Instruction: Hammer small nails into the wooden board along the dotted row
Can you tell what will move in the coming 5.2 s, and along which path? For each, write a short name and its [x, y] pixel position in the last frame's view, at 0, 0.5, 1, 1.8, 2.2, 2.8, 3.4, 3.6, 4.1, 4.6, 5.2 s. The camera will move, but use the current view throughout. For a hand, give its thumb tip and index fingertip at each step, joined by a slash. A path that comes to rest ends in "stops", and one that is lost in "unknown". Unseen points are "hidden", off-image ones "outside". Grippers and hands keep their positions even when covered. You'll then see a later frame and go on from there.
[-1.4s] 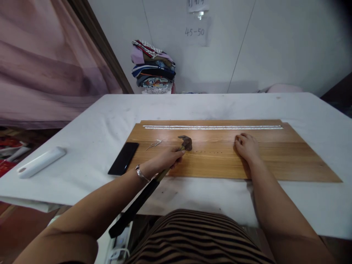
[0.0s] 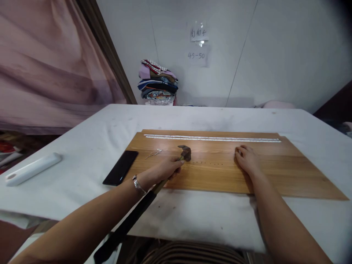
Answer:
claw hammer with black grip: [153, 192] [157, 188] [193, 180] [228, 206] [219, 204] stops
left hand: [186, 162]/[181, 168] [188, 152]/[186, 158] [195, 133]/[197, 142] [176, 159]/[176, 164] [175, 159]/[175, 157] stops
right hand: [237, 151]/[234, 150] [237, 148]/[234, 146] [194, 173]/[195, 152] [211, 182]/[210, 170] [201, 183]/[203, 168] [199, 184]/[201, 166] stops

